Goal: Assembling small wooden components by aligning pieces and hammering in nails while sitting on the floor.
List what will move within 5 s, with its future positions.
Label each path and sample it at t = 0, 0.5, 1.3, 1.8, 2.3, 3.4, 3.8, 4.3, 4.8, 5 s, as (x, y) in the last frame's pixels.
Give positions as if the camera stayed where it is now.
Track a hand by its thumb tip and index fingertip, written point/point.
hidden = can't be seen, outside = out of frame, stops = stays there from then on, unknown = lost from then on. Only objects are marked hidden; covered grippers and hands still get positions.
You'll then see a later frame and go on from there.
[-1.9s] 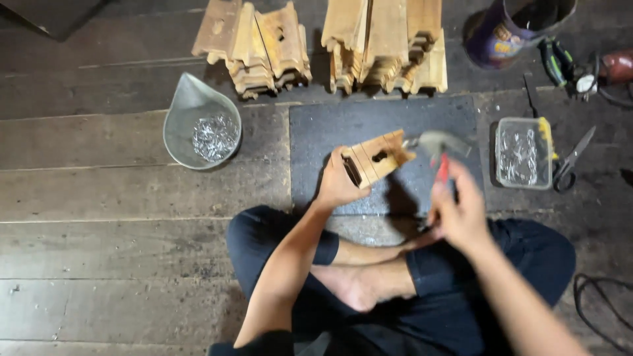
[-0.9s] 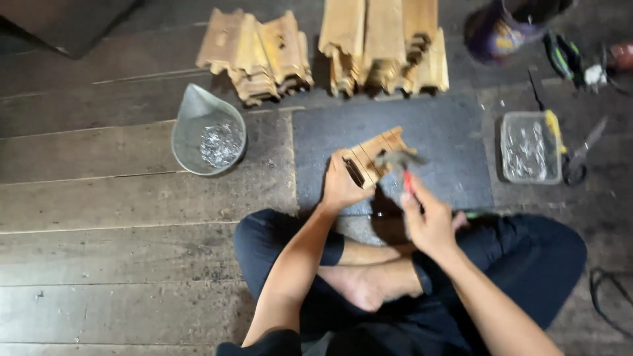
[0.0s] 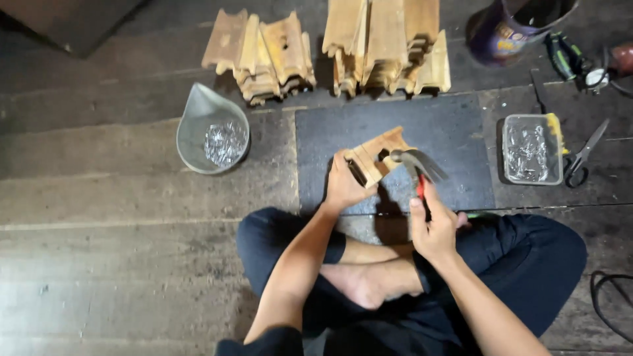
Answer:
wooden assembly with keyhole cutout: (377, 157) (374, 158) (385, 163) (382, 172) (380, 168) stops
red-handled claw hammer: (420, 185) (409, 189) (445, 178) (445, 178) (445, 178) (445, 178) (445, 178) (439, 177) (427, 189) (404, 196)
left hand: (377, 187)/(349, 155) (375, 187)/(349, 155) (379, 192)/(375, 141) (364, 196)/(372, 154) (372, 196)/(368, 151) (373, 196)/(368, 151) (372, 196)/(368, 151) (382, 183)/(379, 177) (384, 183)/(382, 182) (379, 183)/(378, 182)
right hand: (410, 205)/(416, 187) (401, 206)/(405, 187) (502, 152)/(507, 151) (524, 156)/(547, 159) (540, 155)/(546, 155) (386, 181)/(390, 182) (382, 183)/(382, 181) (437, 190)/(451, 172) (415, 205)/(421, 179) (403, 214)/(405, 190)

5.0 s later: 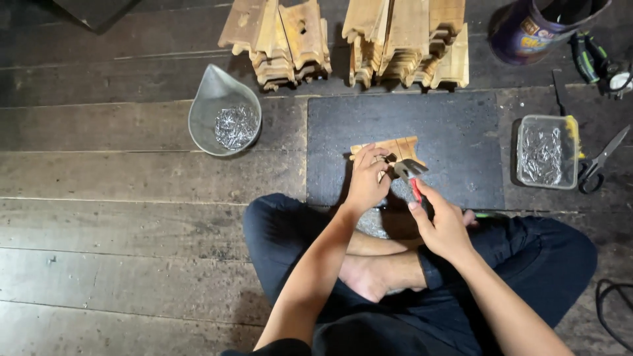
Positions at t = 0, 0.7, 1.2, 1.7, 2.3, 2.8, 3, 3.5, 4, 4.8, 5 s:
wooden assembly with keyhole cutout: (391, 154) (390, 151) (392, 151) (392, 153) (376, 160) (398, 159) stops
red-handled claw hammer: (414, 187) (434, 176) (413, 184) (412, 189) (462, 160) (455, 177) stops
left hand: (388, 174)/(387, 173) (392, 176)/(387, 160) (389, 180)/(387, 164) (387, 179)/(388, 160) (357, 167)/(370, 159) (383, 194)/(390, 149) (372, 187)/(370, 146) (372, 182)/(372, 148) (377, 182)/(373, 146) (382, 186)/(379, 154) (381, 186)/(379, 153)
right hand: (411, 205)/(415, 181) (426, 200)/(437, 180) (408, 204)/(415, 186) (412, 203)/(417, 189) (453, 180)/(461, 159) (530, 151)/(551, 146) (536, 163)/(551, 155) (547, 162)/(556, 165) (563, 184)/(576, 185) (572, 165)/(577, 157) (580, 154)/(571, 153)

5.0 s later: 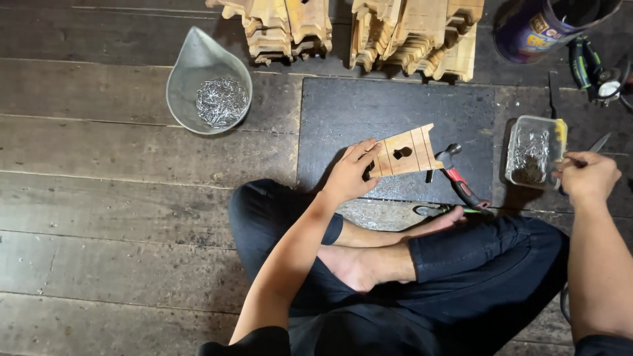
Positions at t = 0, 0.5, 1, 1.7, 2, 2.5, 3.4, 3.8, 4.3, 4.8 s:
wooden assembly with keyhole cutout: (402, 153) (401, 155) (404, 154) (402, 152) (404, 150) (393, 154) (398, 145) (399, 139) (400, 144) (400, 144)
red-handled claw hammer: (455, 176) (455, 176) (455, 176) (455, 176) (455, 176) (455, 176) (482, 154) (413, 180) (422, 179) (407, 183)
right hand: (568, 160)/(561, 157) (570, 141)/(575, 137) (388, 169)/(387, 169) (392, 171)/(394, 172) (389, 169)/(388, 172) (396, 175)/(393, 148) (469, 162)/(469, 161) (416, 195)/(416, 180) (422, 200)/(421, 191) (414, 199)/(410, 187)

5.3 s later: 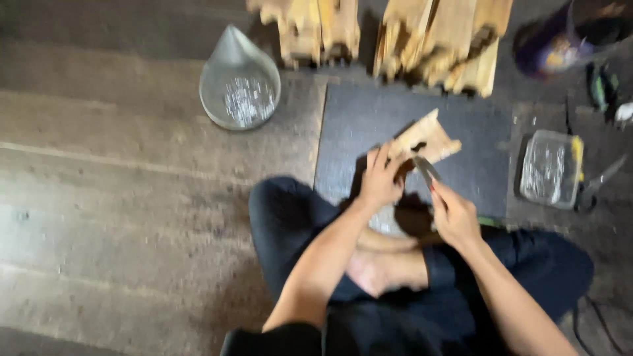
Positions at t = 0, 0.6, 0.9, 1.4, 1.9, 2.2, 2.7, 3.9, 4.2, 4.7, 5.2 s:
red-handled claw hammer: (431, 180) (445, 176) (440, 193) (438, 207) (438, 207) (438, 207) (438, 207) (441, 202) (442, 201) (470, 188) (449, 181)
left hand: (400, 175)/(405, 153) (402, 169)/(404, 154) (394, 177)/(393, 150) (396, 176)/(396, 148) (397, 175)/(398, 148) (397, 176)/(399, 148) (397, 176)/(398, 148) (396, 175)/(399, 145) (415, 167)/(414, 157) stops
right hand: (437, 196)/(433, 183) (451, 194)/(447, 192) (451, 192)/(455, 194) (492, 113)/(497, 112) (498, 119)/(504, 118) (456, 136)/(453, 130) (429, 161)/(423, 147) (427, 165)/(422, 150) (446, 219)/(456, 199) (467, 207)/(473, 182) (448, 195)/(450, 178)

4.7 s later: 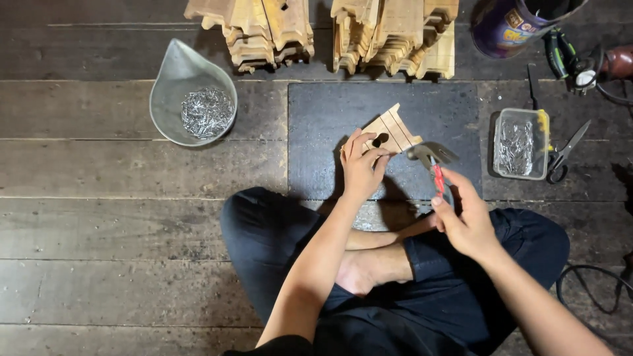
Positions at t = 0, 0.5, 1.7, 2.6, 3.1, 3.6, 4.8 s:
wooden assembly with keyhole cutout: (385, 136) (386, 132) (388, 129) (383, 133) (378, 143) (383, 166) (379, 154)
red-handled claw hammer: (438, 176) (416, 173) (403, 170) (448, 154) (437, 166) stops
green and black pliers: (420, 209) (420, 209) (420, 209) (420, 209) (420, 209) (419, 208) (458, 210)
left hand: (386, 156)/(386, 155) (384, 157)/(384, 152) (383, 161)/(379, 128) (391, 141)/(367, 119) (355, 153)/(360, 151) (395, 189)/(365, 146) (412, 211)/(415, 174)
right hand: (436, 199)/(439, 171) (414, 190)/(415, 171) (409, 190)/(407, 174) (448, 168)/(451, 155) (394, 177)/(396, 151) (418, 212)/(428, 203) (437, 248)/(454, 214)

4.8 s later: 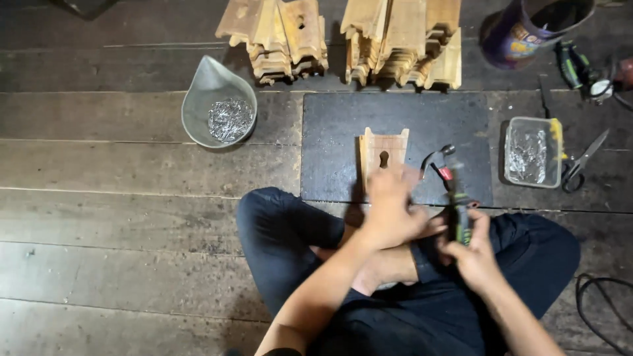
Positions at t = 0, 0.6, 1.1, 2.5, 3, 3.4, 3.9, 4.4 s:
green and black pliers: (459, 210) (427, 195) (424, 189) (438, 188) (431, 186) (430, 185) (408, 189) (412, 195)
left hand: (417, 212)/(419, 177) (389, 150)/(377, 126) (389, 152)/(377, 127) (387, 149)/(372, 127) (387, 148)/(371, 128) (384, 148)/(368, 127) (384, 141)/(365, 127) (387, 142)/(368, 128)
right hand: (443, 251)/(459, 217) (456, 225)/(451, 211) (455, 205)/(452, 195) (460, 227)/(457, 212) (461, 213)/(458, 200) (455, 223)/(458, 219) (403, 229)/(408, 215) (412, 234)/(418, 222)

